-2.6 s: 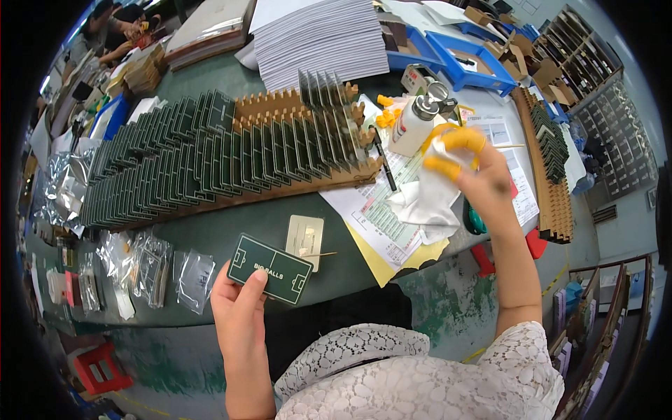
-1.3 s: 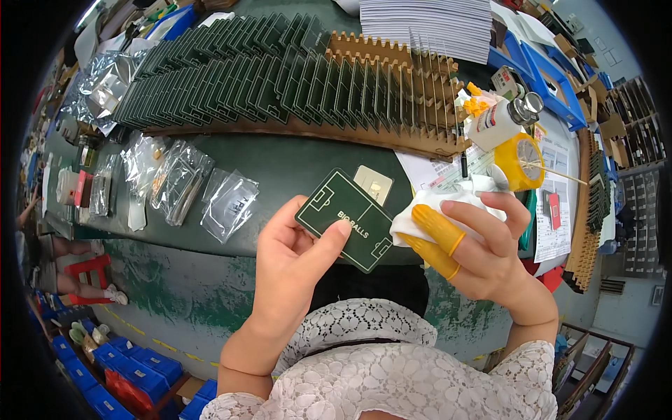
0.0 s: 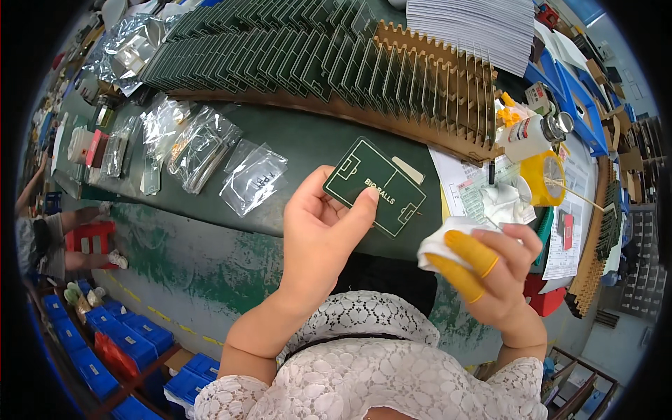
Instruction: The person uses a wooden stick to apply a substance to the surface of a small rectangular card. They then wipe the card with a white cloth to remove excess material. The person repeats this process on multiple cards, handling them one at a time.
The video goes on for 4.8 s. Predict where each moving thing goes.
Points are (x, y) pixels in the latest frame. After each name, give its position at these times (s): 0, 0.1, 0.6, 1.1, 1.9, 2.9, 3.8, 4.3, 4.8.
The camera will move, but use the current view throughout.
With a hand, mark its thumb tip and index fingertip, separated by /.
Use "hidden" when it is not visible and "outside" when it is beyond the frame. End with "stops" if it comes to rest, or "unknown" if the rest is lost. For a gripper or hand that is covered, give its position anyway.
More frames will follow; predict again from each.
green and cream soccer-pitch card: (375, 187) (378, 188) (371, 181) (386, 193) (433, 238) (417, 219) (388, 215) (392, 211) (394, 220)
white wiping cloth: (449, 241) (437, 243) (430, 248) (481, 225) (471, 214) stops
left hand: (372, 188)/(366, 176) (377, 193)/(367, 182) (371, 187)/(361, 176) (384, 200)/(386, 179) (413, 247)/(433, 198) (402, 233)/(394, 217) (380, 232)/(367, 208) (386, 217)/(388, 193) (379, 232)/(379, 222)
right hand: (446, 269)/(443, 259) (429, 273)/(436, 268) (428, 277)/(419, 273) (482, 238)/(481, 213) (449, 250)/(465, 191) (450, 249)/(496, 162) (521, 221)/(521, 165) (536, 227)/(511, 170) (529, 222)/(515, 193)

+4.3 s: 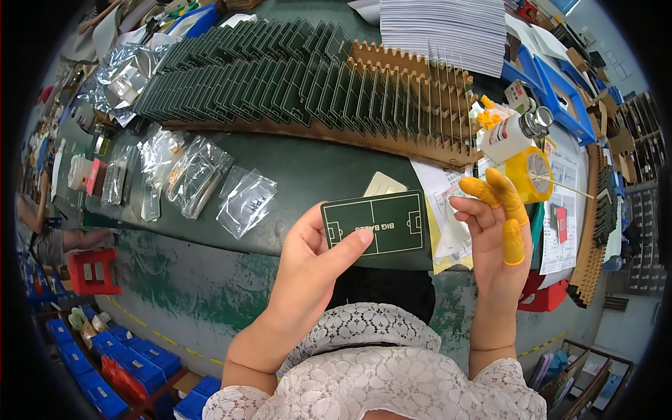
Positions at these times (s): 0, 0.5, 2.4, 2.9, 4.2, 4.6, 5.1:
green and cream soccer-pitch card: (373, 224) (375, 231) (381, 212) (368, 219) (361, 201) (366, 197) (364, 197)
white wiping cloth: (454, 223) (454, 223) (454, 223) (467, 212) (498, 203) (434, 237) (427, 244)
left hand: (367, 230)/(368, 207) (363, 244)/(360, 234) (378, 234)/(397, 223) (366, 240)/(385, 227) (360, 228)/(377, 210) (364, 225)/(388, 208) (366, 228)/(387, 207)
right hand: (516, 224)/(487, 172) (510, 220)/(494, 194) (494, 223)/(499, 209) (451, 221)/(465, 206) (502, 220)/(504, 205) (426, 269)/(431, 268) (419, 278)/(431, 278)

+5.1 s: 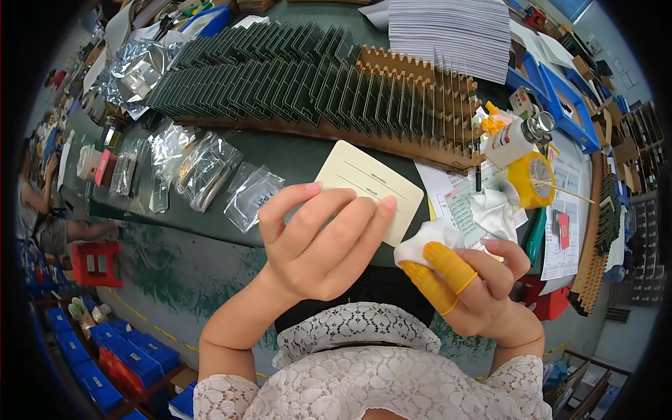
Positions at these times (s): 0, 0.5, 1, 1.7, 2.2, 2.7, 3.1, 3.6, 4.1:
green and cream soccer-pitch card: (368, 192) (371, 191) (368, 194) (366, 192) (365, 199) (341, 198) (344, 204) (361, 209) (359, 198)
white wiping cloth: (427, 243) (426, 246) (428, 237) (427, 236) (465, 230) (477, 223) (468, 224) (445, 224) (424, 237)
left hand: (368, 223)/(388, 202) (371, 223)/(390, 203) (369, 223)/(389, 201) (368, 222)/(386, 196) (355, 220)/(365, 220) (328, 211)/(346, 203) (337, 223)/(341, 218) (352, 245)/(367, 235) (350, 241)/(366, 223)
right hand: (419, 274)/(430, 274) (422, 277)/(424, 274) (435, 270)/(419, 262) (426, 266)/(429, 264) (460, 259)/(459, 240) (481, 251)/(469, 233) (473, 250)/(460, 239) (446, 255)/(441, 242) (421, 272)/(422, 257)

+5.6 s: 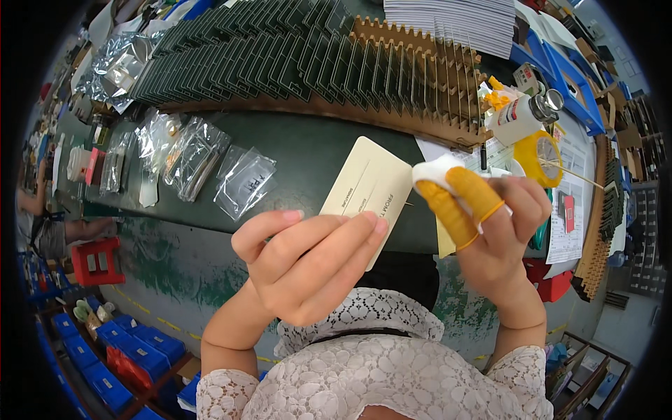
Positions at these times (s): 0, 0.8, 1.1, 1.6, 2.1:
green and cream soccer-pitch card: (365, 201) (368, 196) (364, 199) (373, 204) (388, 203)
white wiping cloth: (441, 173) (476, 203) (471, 212) (465, 206) (464, 204)
left hand: (358, 245)/(375, 229) (358, 217)/(360, 211) (355, 209)/(351, 200) (364, 210)/(355, 192) (386, 203)/(384, 174)
right hand: (444, 208)/(434, 187) (488, 199)/(487, 175) (484, 206)/(482, 182) (489, 203)/(496, 173) (476, 212)/(483, 160)

